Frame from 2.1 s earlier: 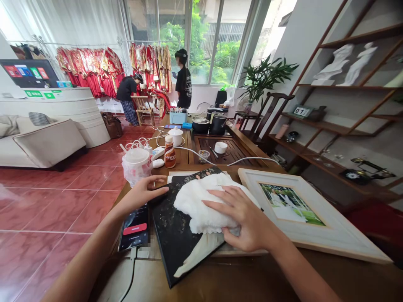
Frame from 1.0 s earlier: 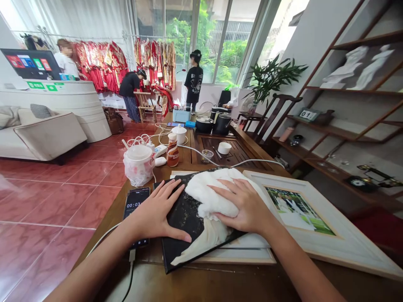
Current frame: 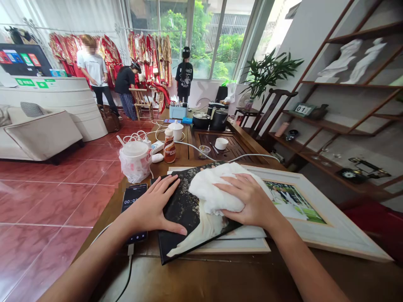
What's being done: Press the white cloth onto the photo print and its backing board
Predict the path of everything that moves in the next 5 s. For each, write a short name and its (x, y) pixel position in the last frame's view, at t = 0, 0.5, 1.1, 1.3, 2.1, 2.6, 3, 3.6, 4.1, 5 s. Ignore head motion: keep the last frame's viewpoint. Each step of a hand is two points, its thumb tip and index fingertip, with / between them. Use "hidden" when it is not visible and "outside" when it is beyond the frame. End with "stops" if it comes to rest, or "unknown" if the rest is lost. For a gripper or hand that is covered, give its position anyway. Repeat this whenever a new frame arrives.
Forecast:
white cloth: (227, 189) (220, 193) (217, 194) (225, 189) (213, 198) (223, 191) (223, 191) (226, 191) (221, 196) (216, 199)
right hand: (222, 210)/(213, 188) (219, 216)/(207, 192) (218, 220)/(205, 195) (220, 210)/(211, 188) (215, 227)/(201, 199) (219, 213)/(209, 189) (221, 213)/(211, 190) (226, 216)/(215, 194) (223, 221)/(210, 198) (220, 227)/(207, 199)

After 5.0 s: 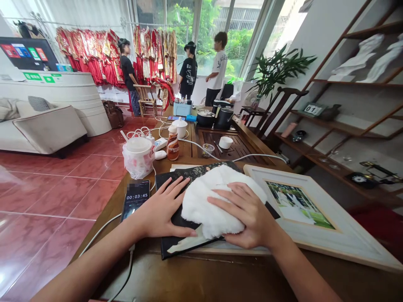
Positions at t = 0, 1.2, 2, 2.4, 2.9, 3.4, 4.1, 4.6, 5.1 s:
white cloth: (220, 199) (227, 194) (230, 193) (230, 192) (226, 196) (222, 199) (227, 195) stops
right hand: (224, 227)/(212, 198) (227, 222)/(214, 195) (226, 219)/(215, 194) (227, 218)/(217, 193) (226, 223)/(214, 197) (224, 228)/(211, 200) (227, 223)/(215, 197) stops

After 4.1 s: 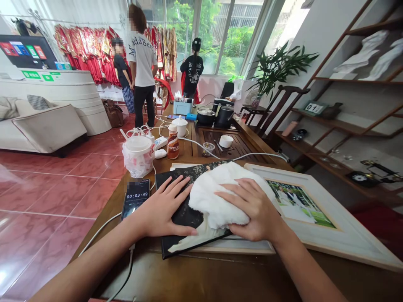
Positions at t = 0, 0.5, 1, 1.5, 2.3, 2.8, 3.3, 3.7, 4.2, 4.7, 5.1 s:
white cloth: (228, 194) (231, 192) (229, 193) (227, 194) (219, 200) (221, 199) (221, 199) (229, 192) (229, 192) (226, 195) (216, 206)
right hand: (228, 222)/(215, 196) (229, 218)/(218, 193) (226, 220)/(216, 194) (227, 221)/(215, 195) (222, 230)/(207, 200) (223, 228)/(209, 199) (223, 227)/(210, 199) (227, 218)/(216, 192) (228, 216)/(217, 191) (227, 223)/(213, 196) (223, 233)/(206, 204)

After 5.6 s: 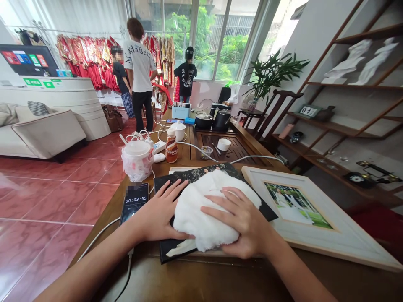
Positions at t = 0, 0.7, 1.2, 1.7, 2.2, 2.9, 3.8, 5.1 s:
white cloth: (213, 209) (226, 195) (226, 195) (224, 197) (226, 195) (212, 209) (210, 213) (224, 197)
right hand: (222, 238)/(204, 208) (224, 222)/(213, 198) (225, 221)/(213, 197) (224, 225)/(212, 199) (223, 220)/(212, 194) (218, 238)/(203, 208) (219, 241)/(201, 211) (224, 225)/(212, 199)

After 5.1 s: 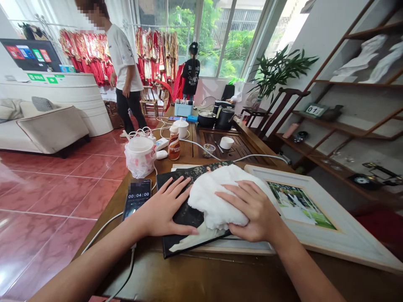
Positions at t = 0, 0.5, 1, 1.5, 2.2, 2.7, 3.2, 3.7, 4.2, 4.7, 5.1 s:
white cloth: (227, 195) (227, 197) (225, 198) (223, 199) (217, 205) (219, 201) (225, 197) stops
right hand: (226, 222)/(216, 196) (226, 224)/(215, 198) (225, 226)/(214, 199) (224, 227)/(212, 200) (224, 233)/(208, 204) (225, 229)/(212, 202) (225, 224)/(215, 198) stops

